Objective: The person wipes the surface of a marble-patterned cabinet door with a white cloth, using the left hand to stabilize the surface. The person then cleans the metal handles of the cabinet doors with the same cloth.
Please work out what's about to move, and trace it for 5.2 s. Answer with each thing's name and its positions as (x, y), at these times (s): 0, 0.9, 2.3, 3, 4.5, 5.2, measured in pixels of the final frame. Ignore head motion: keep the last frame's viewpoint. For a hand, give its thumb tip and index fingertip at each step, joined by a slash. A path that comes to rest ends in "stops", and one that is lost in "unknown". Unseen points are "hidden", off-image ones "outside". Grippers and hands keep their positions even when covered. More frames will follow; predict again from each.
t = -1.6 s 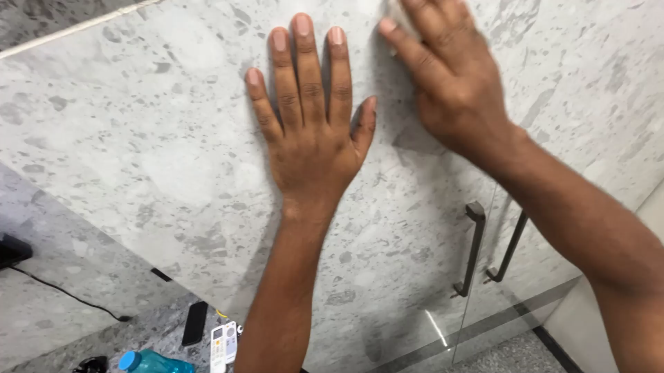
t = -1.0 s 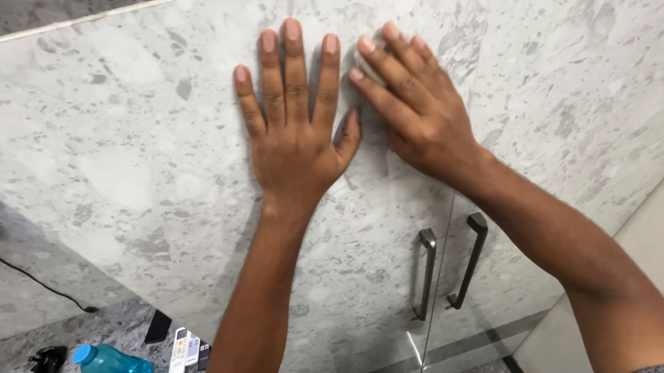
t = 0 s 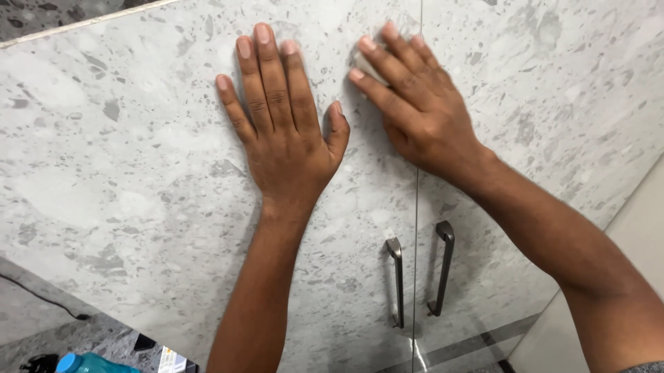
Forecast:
white cloth: (367, 65) (423, 39) (460, 37) (524, 10) (608, 17) (661, 21)
left hand: (324, 100)/(287, 46) (361, 109)/(313, 50) (453, 93)/(421, 29) (445, 98)/(413, 38) (481, 108)/(477, 48) (478, 115)/(481, 57)
right hand: (379, 90)/(353, 73) (435, 65)/(410, 40) (465, 65)/(446, 40) (516, 43)/(502, 27) (598, 45)/(588, 29) (661, 48)/(646, 28)

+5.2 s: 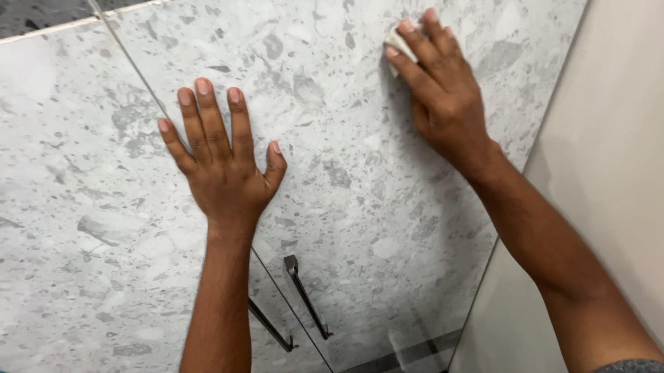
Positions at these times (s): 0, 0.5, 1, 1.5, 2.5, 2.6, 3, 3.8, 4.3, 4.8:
white cloth: (400, 45) (397, 30) (411, 36) (426, 42) (461, 33) (491, 27) (518, 28) (506, 42) (478, 48) (446, 67)
left hand: (268, 137)/(234, 90) (281, 123)/(259, 76) (305, 119)/(266, 76) (297, 125)/(261, 82) (281, 132)/(243, 92) (282, 133)/(243, 92) (282, 138)/(242, 96) (351, 155)/(318, 112) (352, 135)/(344, 94) (400, 117)/(386, 77)
right hand: (415, 66)/(388, 52) (415, 55)/(382, 35) (422, 59)/(392, 46) (439, 61)/(411, 44) (458, 55)/(444, 34) (487, 49)/(482, 23) (514, 50)/(512, 21) (504, 69)/(491, 41) (479, 72)/(465, 46) (447, 88)/(431, 65)

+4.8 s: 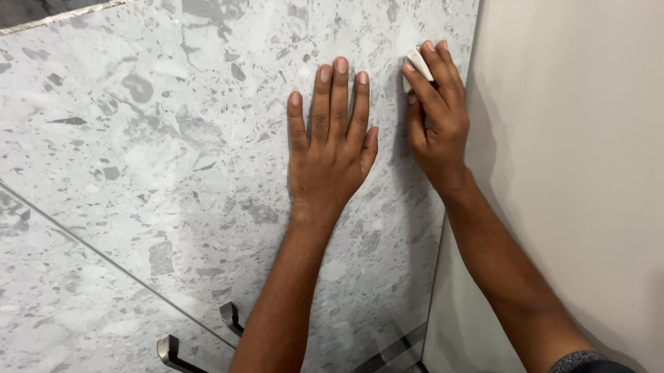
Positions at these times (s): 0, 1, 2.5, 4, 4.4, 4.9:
white cloth: (417, 68) (396, 74) (398, 90) (390, 91) (381, 63) (354, 84)
left hand: (372, 121)/(357, 78) (377, 117)/(360, 74) (379, 106)/(366, 62) (337, 116)/(314, 66) (345, 123)/(323, 77) (332, 120)/(316, 80)
right hand: (417, 91)/(403, 66) (396, 97)/(382, 72) (396, 111)/(387, 93) (390, 112)/(376, 95) (381, 87)/(366, 65) (359, 106)/(339, 89)

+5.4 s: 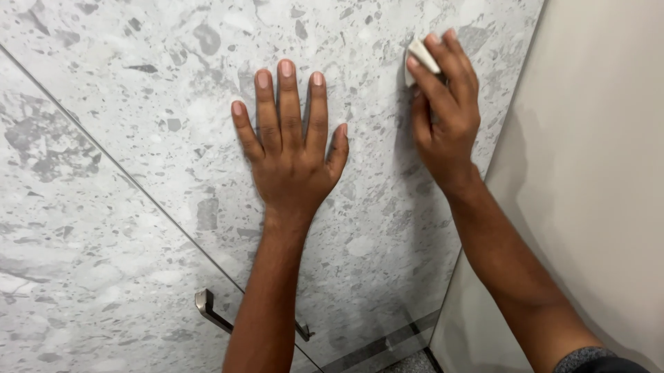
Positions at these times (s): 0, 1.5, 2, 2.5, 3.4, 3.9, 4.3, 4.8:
white cloth: (421, 59) (353, 66) (356, 103) (345, 89) (333, 106) (332, 116) (308, 90) (308, 134)
left hand: (335, 121)/(315, 75) (332, 128)/(309, 81) (327, 126)/(299, 80) (310, 138)/(286, 95) (302, 138)/(282, 98) (284, 153)/(267, 114) (282, 150)/(267, 113) (277, 150)/(265, 114)
right hand: (424, 82)/(408, 61) (360, 88)/(340, 72) (361, 119)/(344, 113) (351, 110)/(331, 95) (340, 125)/(321, 110) (338, 133)/(322, 122) (316, 111)/(296, 98) (308, 152)/(294, 145)

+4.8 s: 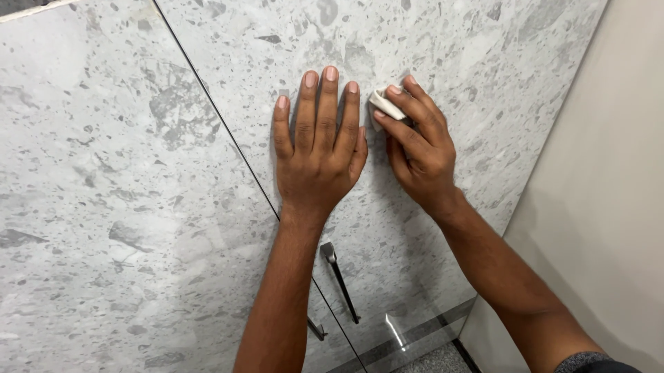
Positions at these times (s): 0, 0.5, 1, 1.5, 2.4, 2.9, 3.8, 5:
white cloth: (387, 106) (393, 60) (369, 91) (406, 69) (381, 98) (357, 68) (352, 78) (375, 103)
left hand: (356, 122)/(350, 83) (350, 123)/(349, 81) (332, 126)/(314, 78) (327, 128)/(316, 77) (332, 124)/(321, 74) (339, 120)/(326, 73) (307, 136)/(284, 88) (356, 129)/(328, 88)
right hand: (384, 125)/(374, 117) (399, 81)/(380, 67) (376, 112)/(358, 102) (413, 91)/(396, 76) (378, 116)/(370, 108) (362, 90)/(346, 79) (358, 98)/(336, 85) (379, 123)/(367, 122)

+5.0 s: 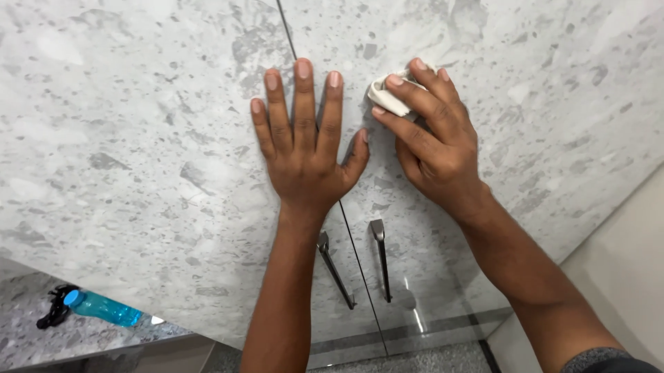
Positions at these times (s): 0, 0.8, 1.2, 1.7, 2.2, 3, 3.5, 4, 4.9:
white cloth: (389, 96) (361, 90) (359, 73) (360, 85) (352, 85) (340, 94) (291, 81) (259, 88) (247, 69)
left hand: (360, 124)/(333, 75) (351, 131)/(349, 93) (334, 152)/(337, 117) (329, 149)/(329, 111) (309, 117)/(282, 63) (295, 128)/(275, 75) (227, 127)/(195, 81) (213, 135)/(186, 90) (186, 146)/(154, 103)
right hand: (392, 119)/(375, 117) (361, 100)/(348, 74) (365, 89)/(352, 57) (365, 98)/(348, 73) (347, 99)/(347, 68) (348, 112)/(322, 91) (300, 107)/(276, 77) (269, 114)/(243, 81) (265, 95)/(232, 57)

